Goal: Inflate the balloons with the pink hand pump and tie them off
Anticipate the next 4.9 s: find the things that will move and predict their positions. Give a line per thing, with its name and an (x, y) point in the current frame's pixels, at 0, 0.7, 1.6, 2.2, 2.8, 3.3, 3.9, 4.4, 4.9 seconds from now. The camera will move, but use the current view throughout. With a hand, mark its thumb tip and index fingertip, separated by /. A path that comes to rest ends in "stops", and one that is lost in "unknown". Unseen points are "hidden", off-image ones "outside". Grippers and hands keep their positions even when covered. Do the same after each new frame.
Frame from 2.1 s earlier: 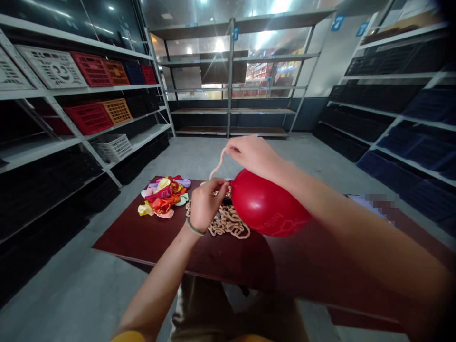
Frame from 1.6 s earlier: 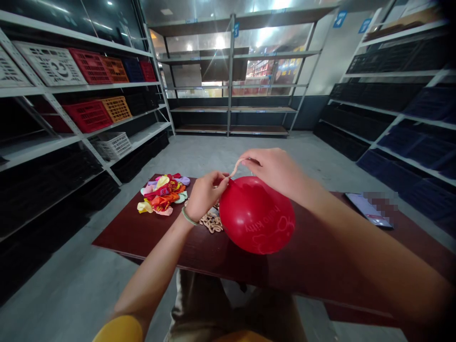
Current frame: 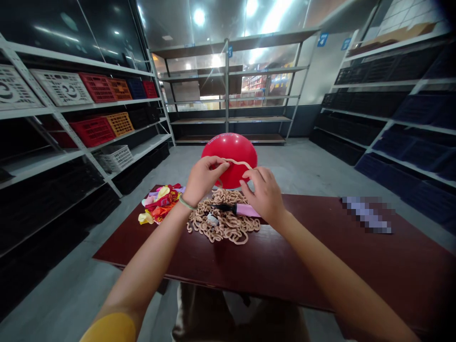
red Hello Kitty balloon: (230, 157) (237, 171) (240, 207) (244, 209) (266, 249) (270, 242) (254, 225) (247, 208) (241, 190)
short beige string: (237, 162) (241, 171) (252, 182) (248, 193) (241, 200) (239, 203) (232, 209) (232, 205) (232, 216)
left hand: (228, 163)/(228, 167) (230, 166)/(231, 171) (233, 180)/(233, 184) (235, 205)/(241, 199) (231, 215)/(238, 222) (248, 218)/(235, 225) (231, 205)/(238, 218) (230, 205)/(230, 208) (237, 213)/(234, 212)
right hand: (244, 181)/(242, 180) (224, 203)/(235, 190) (270, 190)/(271, 196) (259, 184)/(256, 187) (244, 179)/(253, 192) (231, 186)/(254, 193) (244, 194)/(233, 198) (260, 201)/(251, 203) (250, 201)/(244, 202)

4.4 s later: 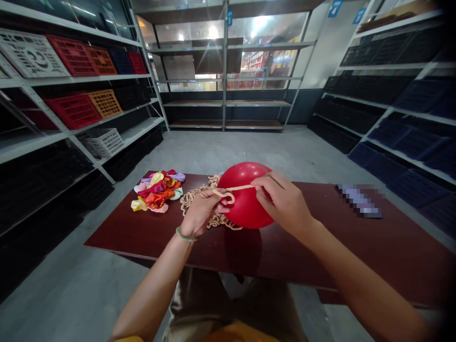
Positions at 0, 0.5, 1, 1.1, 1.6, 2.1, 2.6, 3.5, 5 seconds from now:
red Hello Kitty balloon: (246, 196) (240, 176) (236, 176) (236, 179) (235, 173) (232, 174) (236, 178) (243, 185) (243, 146)
short beige string: (231, 192) (230, 203) (230, 203) (228, 201) (229, 203) (230, 205) (234, 203) (233, 199) (223, 184)
left hand: (228, 192)/(228, 196) (236, 201)/(232, 199) (234, 202)/(229, 200) (232, 199)/(225, 197) (230, 196)/(227, 196) (233, 200)/(232, 197) (234, 199)/(235, 197) (231, 200)/(229, 201) (227, 188)/(223, 193)
right hand: (261, 188)/(252, 190) (251, 188)/(244, 189) (236, 193)/(237, 196) (236, 193)/(237, 196) (241, 193)/(239, 195) (238, 199)/(238, 201) (247, 195)/(247, 199) (251, 192)/(243, 185) (275, 181)/(282, 155)

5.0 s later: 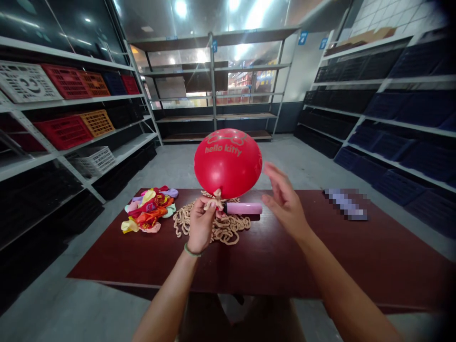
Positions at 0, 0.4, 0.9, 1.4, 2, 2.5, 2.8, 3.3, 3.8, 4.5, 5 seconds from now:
red Hello Kitty balloon: (228, 163) (242, 173) (242, 173) (252, 158) (245, 179) stops
short beige string: (213, 199) (234, 215) (234, 214) (249, 197) hidden hidden hidden hidden hidden hidden hidden
red Hello Kitty balloon: hidden hidden hidden hidden hidden hidden (154, 200) (157, 196) (218, 206) (209, 198) (185, 198)
left hand: (216, 203)/(214, 208) (237, 213)/(236, 214) (241, 217)/(241, 215) (231, 198)/(216, 167) (223, 170)/(226, 168) (159, 213)/(161, 209) (140, 225)/(144, 222) (136, 225)/(139, 221) (218, 217)/(223, 218) (210, 194)/(214, 199) (184, 196)/(187, 196)
right hand: (260, 195)/(264, 170) (265, 203)/(283, 174) (264, 191)/(276, 172) (269, 177)/(285, 161) (262, 168)/(259, 168) (187, 204)/(184, 202) (156, 206)/(150, 201) (162, 192)/(158, 193) (216, 201)/(212, 200) (243, 202)/(239, 199) (243, 216)/(238, 204)

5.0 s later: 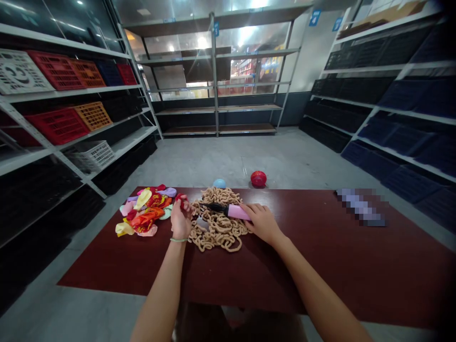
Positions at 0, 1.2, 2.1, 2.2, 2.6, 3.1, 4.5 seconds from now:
red Hello Kitty balloon: (182, 200) (178, 202) (172, 209) (170, 208) (121, 187) (183, 172) (180, 173)
pink hand pump: (234, 211) (222, 220) (213, 223) (213, 223) (215, 222) (221, 221) (220, 227)
left hand: (181, 199)/(184, 198) (184, 198)/(186, 195) (177, 202)/(187, 207) (173, 202)/(180, 206) (147, 183)/(153, 188) (195, 185)/(199, 191) (194, 190)/(199, 198)
right hand: (246, 220)/(240, 206) (235, 232)/(225, 215) (224, 233)/(218, 214) (224, 233)/(218, 215) (229, 232)/(222, 215) (230, 232)/(228, 210) (227, 238)/(224, 215)

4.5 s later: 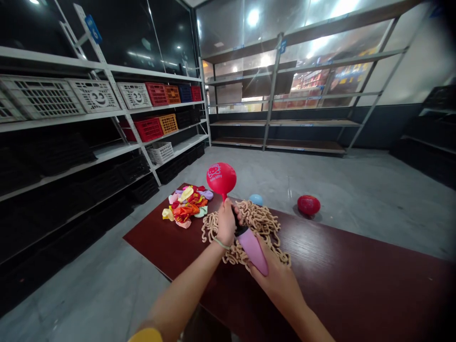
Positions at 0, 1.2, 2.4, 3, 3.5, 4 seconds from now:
red Hello Kitty balloon: (221, 179) (195, 162) (220, 180) (210, 188) (194, 173) (215, 185)
left hand: (231, 198)/(233, 206) (208, 177)/(209, 183) (227, 195)/(229, 202) (226, 200)/(228, 207) (210, 182)/(212, 188) (222, 194)/(223, 201)
right hand: (254, 260)/(257, 233) (252, 264)/(251, 241) stops

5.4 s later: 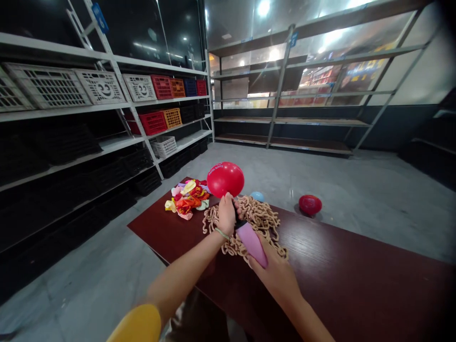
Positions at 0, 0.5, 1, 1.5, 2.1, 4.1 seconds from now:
red Hello Kitty balloon: (225, 180) (194, 165) (221, 162) (226, 169) (195, 179) (203, 162)
left hand: (232, 191)/(234, 199) (217, 174)/(219, 180) (221, 173)/(223, 179) (234, 188)/(235, 195) (226, 183)/(229, 190) (214, 174)/(215, 179)

